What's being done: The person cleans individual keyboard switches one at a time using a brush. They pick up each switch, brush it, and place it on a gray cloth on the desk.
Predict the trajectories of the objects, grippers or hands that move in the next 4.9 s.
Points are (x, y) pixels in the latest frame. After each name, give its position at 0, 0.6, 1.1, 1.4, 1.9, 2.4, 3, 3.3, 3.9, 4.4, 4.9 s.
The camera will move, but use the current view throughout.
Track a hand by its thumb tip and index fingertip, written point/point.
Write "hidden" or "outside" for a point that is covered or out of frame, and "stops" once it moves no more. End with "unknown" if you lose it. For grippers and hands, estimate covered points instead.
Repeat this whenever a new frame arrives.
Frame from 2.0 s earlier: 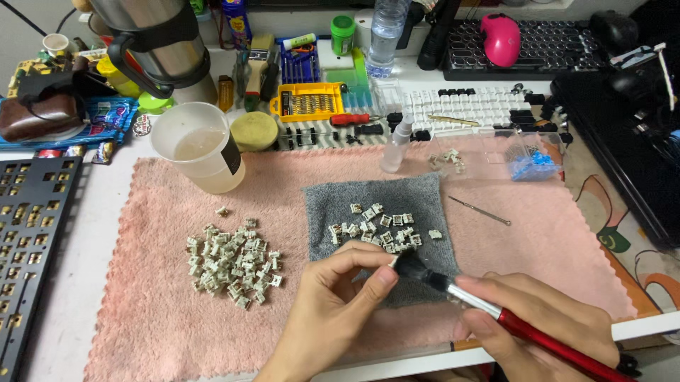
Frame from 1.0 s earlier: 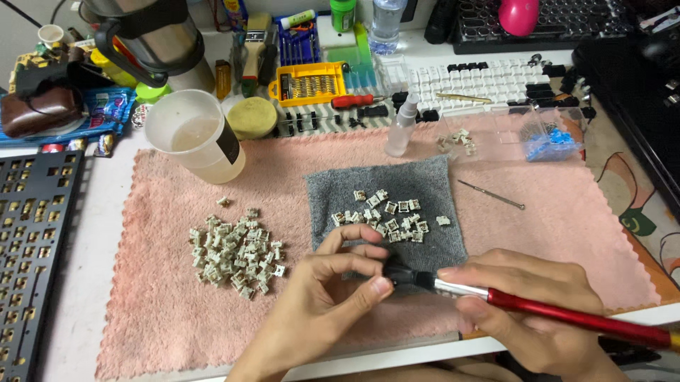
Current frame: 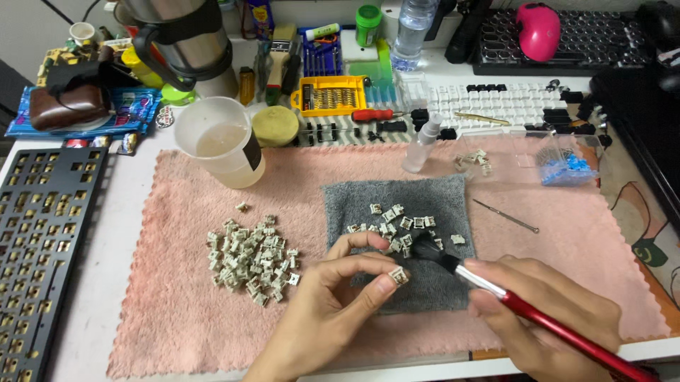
red-handled brush: (529, 312) (538, 282) (534, 281) (532, 295) (528, 257) (514, 275) (528, 279) (506, 302) (554, 339) (585, 301) (581, 286)
white keyboard switch housing: (399, 276) (389, 264) (388, 259) (391, 252) (395, 252) (382, 247) (391, 260) (376, 237) (389, 258) (461, 214) hidden
left hand: (393, 281)/(403, 276) (398, 280)/(410, 248) (389, 272)/(394, 234) (383, 260)/(409, 241) (392, 260)/(412, 242) (378, 253)/(392, 231) (386, 263)/(398, 250) (366, 251)/(378, 239) (379, 263)/(400, 249) (458, 220)/(463, 213) (469, 198)/(473, 185)
right hand: (475, 292)/(473, 267) (483, 275)/(457, 255) (481, 278)/(451, 259) (473, 285)/(448, 262) (481, 264)/(452, 249) (458, 268)/(438, 253) (471, 259)/(456, 239) (454, 287)/(438, 270) (497, 318)/(485, 282) (521, 278)/(501, 262) (526, 265)/(506, 250)

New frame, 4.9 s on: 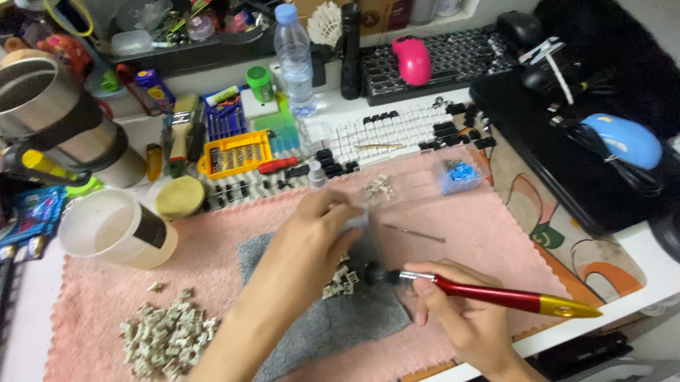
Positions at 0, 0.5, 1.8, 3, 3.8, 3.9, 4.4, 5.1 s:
red-handled brush: (470, 292) (467, 283) (419, 348) (378, 326) (382, 340) (405, 338) (433, 339) (430, 351)
white keyboard switch housing: (273, 284) (274, 287) (318, 302) hidden (303, 306) (301, 302) (309, 309) (310, 318)
left hand: (359, 231)/(362, 218) (271, 308)/(273, 269) (317, 318)/(318, 299) (299, 309)/(302, 297) (302, 322)/(305, 301) (299, 318)/(304, 295) (305, 326)/(300, 304) (315, 339)/(315, 319)
right hand: (422, 283)/(406, 271) (423, 273)/(412, 264) (371, 336)/(361, 311) (331, 317)/(320, 301) (334, 322)/(327, 296) (357, 328)/(344, 301) (379, 338)/(362, 312) (377, 353)/(361, 327)

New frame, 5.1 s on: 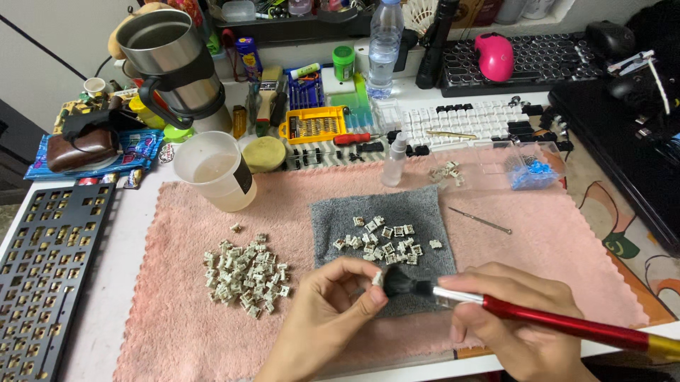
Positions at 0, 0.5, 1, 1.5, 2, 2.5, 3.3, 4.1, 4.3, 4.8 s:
red-handled brush: (515, 312) (478, 351) (523, 298) (533, 289) (519, 287) (552, 275) (514, 283) (530, 306) (507, 318) (496, 312)
white keyboard switch housing: (339, 244) (339, 244) (339, 244) (339, 244) hidden hidden (375, 257) (396, 272) (390, 275) (388, 279)
left hand: (386, 295)/(385, 279) (366, 274)/(377, 275) (377, 290)/(385, 272) (376, 269)/(376, 259) (459, 165)/(456, 151) (400, 215)/(407, 202) (369, 272)/(379, 257) (395, 282)/(401, 270) (394, 285)/(398, 270) (393, 283)/(398, 277)
right hand: (461, 307)/(440, 286) (424, 344)/(421, 310) (459, 294)/(438, 275) (469, 289)/(450, 273) (466, 288)/(457, 280) (490, 272)/(476, 255) (462, 279)/(442, 260) (477, 295)/(460, 269) (461, 312)/(443, 285) (443, 303)/(429, 282)

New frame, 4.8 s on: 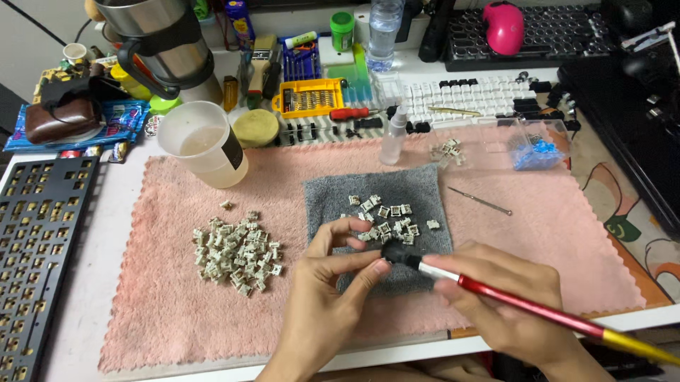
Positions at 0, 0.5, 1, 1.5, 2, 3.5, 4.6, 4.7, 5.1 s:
red-handled brush: (495, 295) (492, 286) (489, 273) (522, 272) (529, 268) (507, 284) (481, 324) (487, 317) (521, 296)
left hand: (388, 264)/(393, 258) (384, 264)/(389, 256) (387, 256)/(395, 253) (389, 264)/(398, 251) (389, 263)/(396, 244) (377, 258)/(400, 252) (372, 246)/(409, 233) (368, 244)/(403, 227) (391, 215)/(409, 201)
right hand: (440, 286)/(425, 264) (438, 274)/(425, 254) (438, 261)/(426, 241) (471, 255)/(460, 234) (478, 261)/(453, 248) (448, 268)/(435, 242) (432, 306)/(427, 278) (434, 303)/(424, 275) (467, 274)/(450, 258)

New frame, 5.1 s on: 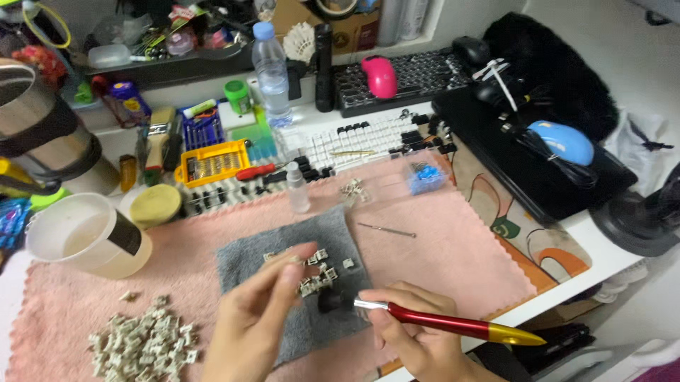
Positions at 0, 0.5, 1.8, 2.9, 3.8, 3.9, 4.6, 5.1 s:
red-handled brush: (425, 319) (431, 313) (442, 315) (419, 357) (402, 352) (404, 351) (399, 364) (398, 366)
white keyboard switch housing: hidden hidden (291, 304) (317, 314) (308, 309) (311, 312) (305, 312) (305, 317)
left hand: (298, 270)/(318, 249) (352, 197)/(356, 170) (284, 321)/(293, 286) (316, 330)/(319, 306) (309, 323)/(309, 308) (311, 325)/(312, 311) (301, 328)/(304, 308) (306, 331)/(307, 318)
right hand: (376, 311)/(362, 298) (383, 307)/(369, 296) (408, 311)/(394, 283) (380, 353)/(369, 319) (364, 344)/(350, 316) (365, 346)/(349, 320) (359, 354)/(355, 319) (357, 364)/(348, 329)

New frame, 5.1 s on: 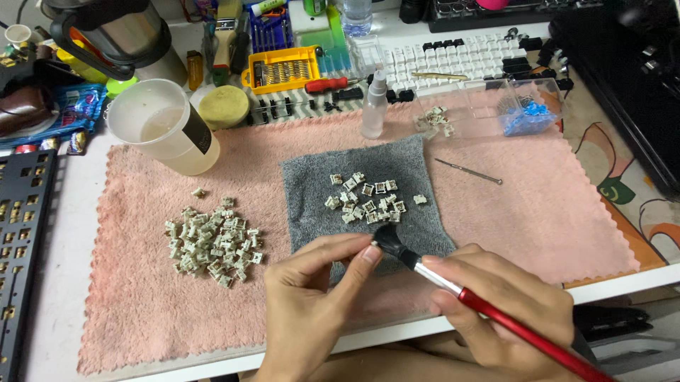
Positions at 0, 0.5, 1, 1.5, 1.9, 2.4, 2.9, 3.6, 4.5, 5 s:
red-handled brush: (489, 311) (545, 261) (493, 303) (478, 300) (545, 255) (519, 253) (521, 265) (530, 262) (512, 287) (522, 281)
white keyboard switch housing: (375, 243) (371, 239) (371, 244) (372, 240) (382, 238) (377, 239) (375, 249) (375, 249) (363, 228) (373, 232)
left hand: (375, 256)/(376, 244) (361, 252)/(367, 236) (371, 254)/(374, 244) (373, 249)/(374, 240) (374, 252)/(380, 235) (379, 252)/(374, 231) (372, 257)/(348, 208) (378, 260)/(351, 206) (361, 240)/(338, 189) (373, 244)/(346, 190)
right hand: (437, 299)/(429, 262) (487, 243)/(486, 218) (445, 296)/(429, 258) (437, 288)/(426, 251) (495, 222)/(485, 210) (469, 242)/(446, 228) (472, 256)/(446, 244) (463, 255)/(436, 238) (448, 279)/(428, 251) (458, 275)/(439, 249)

